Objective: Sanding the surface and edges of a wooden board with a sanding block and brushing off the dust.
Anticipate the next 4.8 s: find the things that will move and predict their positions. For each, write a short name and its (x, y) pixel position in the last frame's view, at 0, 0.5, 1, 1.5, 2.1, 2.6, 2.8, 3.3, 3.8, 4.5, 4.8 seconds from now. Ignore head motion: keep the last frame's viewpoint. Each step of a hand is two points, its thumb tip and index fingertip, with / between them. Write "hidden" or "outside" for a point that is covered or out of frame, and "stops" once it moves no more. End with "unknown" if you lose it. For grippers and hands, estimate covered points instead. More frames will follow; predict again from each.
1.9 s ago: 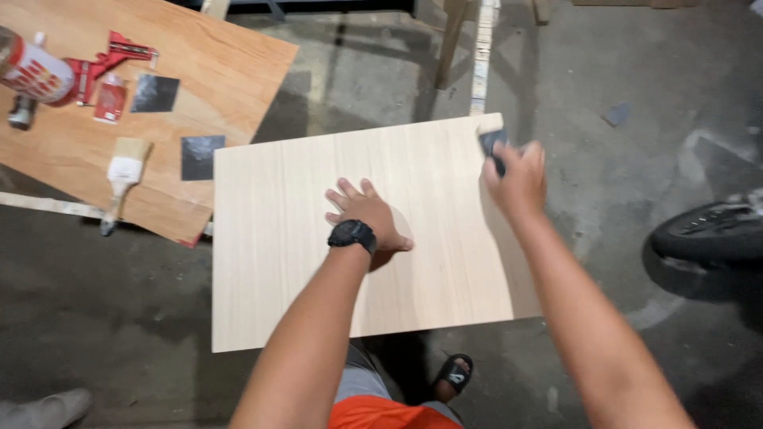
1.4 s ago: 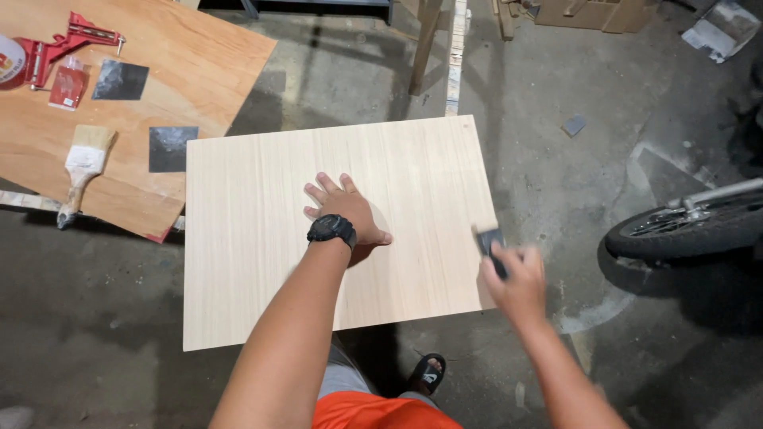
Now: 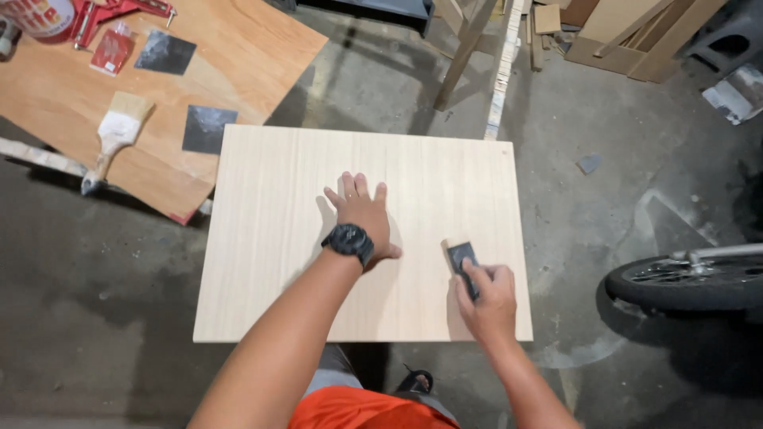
wooden sanding block wrapped in dark sandpaper: (466, 268) (461, 130) (466, 326) (461, 140) (466, 326) (458, 126) (458, 170) (465, 278) (467, 163) (469, 202) (468, 138)
right hand: (460, 280)/(464, 269) (453, 141)/(460, 128) (457, 337)/(462, 321) (456, 150)/(464, 136) (457, 338)/(461, 317) (450, 136)/(455, 120) (453, 181)/(456, 164) (457, 288)/(460, 272) (460, 175)/(466, 158) (461, 211)/(466, 196) (460, 149)/(466, 132)

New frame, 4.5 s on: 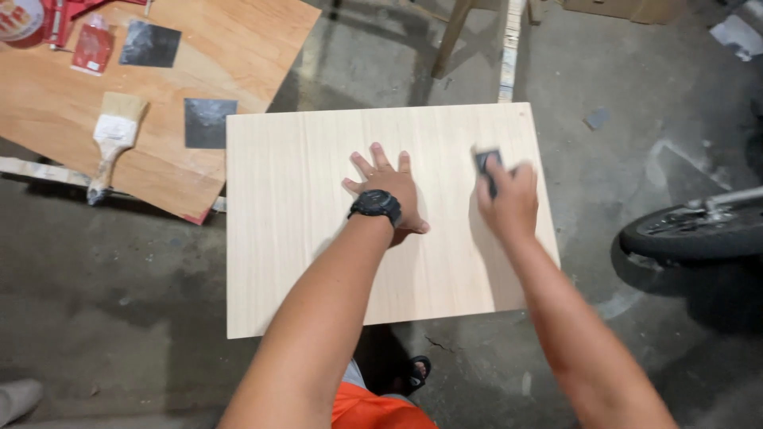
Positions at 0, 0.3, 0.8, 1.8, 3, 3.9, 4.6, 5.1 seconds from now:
wooden sanding block wrapped in dark sandpaper: (491, 172) (485, 103) (522, 358) outside (564, 413) (551, 401) (544, 391) (521, 314)
left hand: (427, 232)/(400, 156) (426, 234)/(404, 155) (429, 236)/(408, 150) (490, 349)/(496, 275) (371, 309)/(399, 265) (383, 291)/(429, 277) (395, 235)/(377, 206) (373, 182)/(356, 153)
right hand: (484, 182)/(488, 165) (477, 116)/(482, 97) (510, 369)/(520, 347) (608, 426)/(578, 409) (584, 409)/(560, 389) (570, 395)/(555, 372) (557, 384)/(548, 364) (512, 320)/(523, 301)

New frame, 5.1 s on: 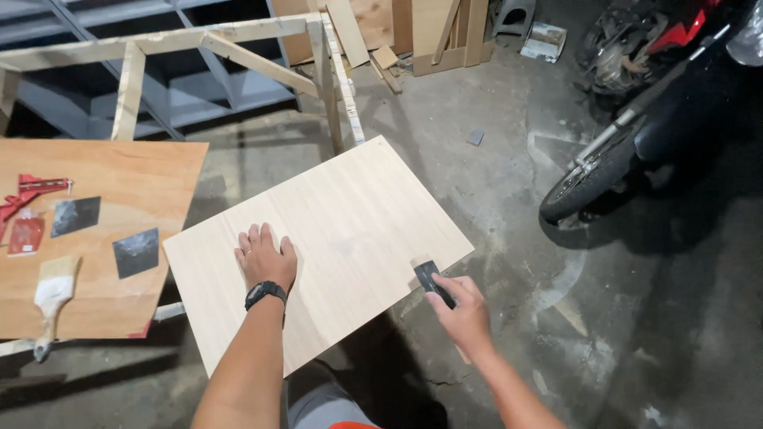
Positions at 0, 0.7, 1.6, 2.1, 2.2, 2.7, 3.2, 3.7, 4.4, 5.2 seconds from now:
wooden sanding block wrapped in dark sandpaper: (435, 287) (416, 271) (473, 301) (499, 312) (502, 315) (484, 326) (489, 338) (461, 321) (401, 263) (378, 233)
left hand: (284, 240)/(266, 226) (287, 239)/(267, 224) (286, 236)/(266, 221) (390, 252)/(380, 237) (392, 255)/(383, 239) (358, 259)/(339, 241) (374, 254)/(362, 262) (304, 246)/(302, 244) (277, 239)/(261, 237) (276, 238)/(259, 238)
right hand: (430, 295)/(432, 277) (414, 282)/(412, 266) (472, 294)/(472, 281) (510, 298)/(499, 293) (513, 303)/(503, 297) (491, 313)/(482, 305) (499, 327)/(490, 316) (465, 312)/(460, 302) (399, 270)/(395, 258) (382, 244)/(377, 233)

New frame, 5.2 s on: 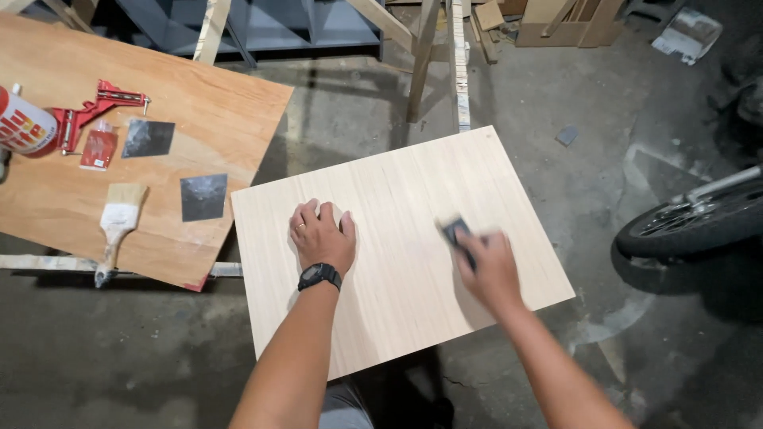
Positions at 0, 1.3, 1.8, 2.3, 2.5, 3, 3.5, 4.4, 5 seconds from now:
wooden sanding block wrapped in dark sandpaper: (460, 241) (466, 274) (435, 155) (462, 230) (434, 140) (477, 263) (541, 367) (413, 141) (447, 288)
right hand: (461, 255)/(459, 241) (465, 287)/(461, 272) (434, 170)/(435, 157) (461, 243)/(460, 230) (433, 151)/(434, 140) (475, 277)/(474, 262) (533, 383)/(542, 362) (413, 156)/(414, 144) (447, 303)/(443, 282)

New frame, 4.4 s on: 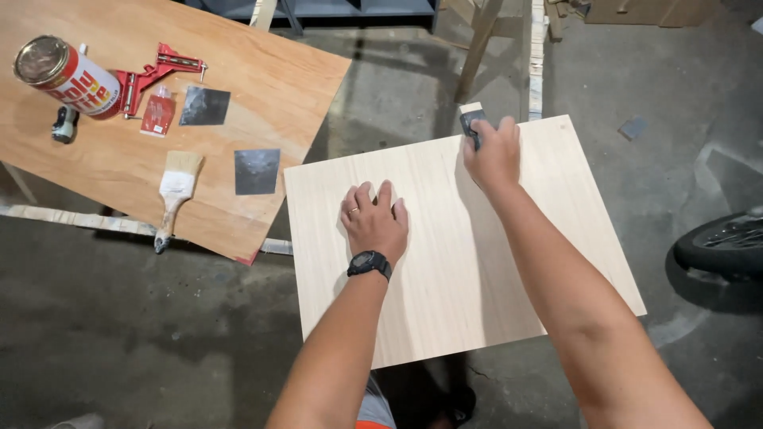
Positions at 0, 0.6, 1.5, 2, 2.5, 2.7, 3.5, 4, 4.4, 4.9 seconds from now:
wooden sanding block wrapped in dark sandpaper: (476, 129) (500, 291) (469, 231) (466, 219) (490, 300) (490, 299) (489, 299) (454, 157) (474, 259) (451, 162)
right hand: (474, 146)/(476, 132) (497, 306)/(496, 285) (468, 247)/(467, 234) (463, 236)/(463, 221) (481, 314)/(485, 297) (481, 314)/(485, 298) (481, 312)/(485, 295) (452, 166)/(452, 162) (469, 272)/(470, 257) (449, 172)/(449, 164)

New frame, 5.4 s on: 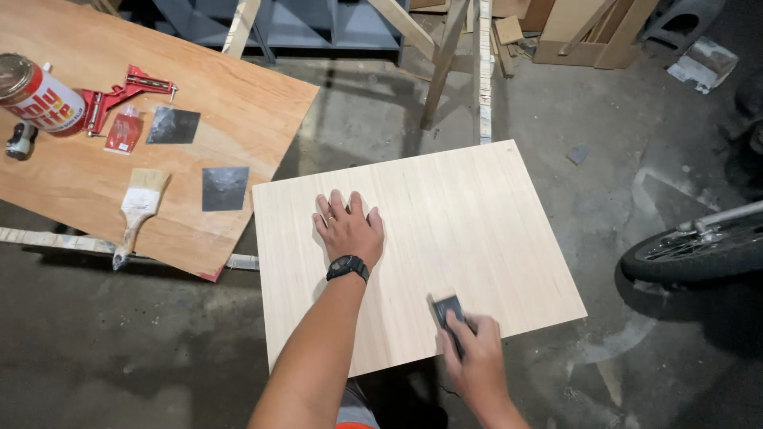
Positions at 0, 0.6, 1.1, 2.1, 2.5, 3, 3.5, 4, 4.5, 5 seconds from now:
wooden sanding block wrapped in dark sandpaper: (451, 321) (419, 166) (451, 279) (432, 225) (451, 282) (476, 326) (456, 221) (469, 244) (462, 316) (471, 314)
left hand: (374, 212)/(356, 197) (375, 212)/(354, 196) (372, 212)/(357, 193) (374, 210)/(359, 192) (374, 211)/(359, 192) (384, 212)/(370, 190) (409, 214)/(371, 185) stops
right hand: (444, 334)/(447, 314) (416, 178)/(416, 169) (449, 291)/(449, 283) (429, 236)/(430, 226) (447, 292)/(447, 282) (467, 340)/(470, 323) (452, 231)/(455, 221) (463, 253)/(467, 244) (456, 326)/(457, 316) (468, 324)/(467, 313)

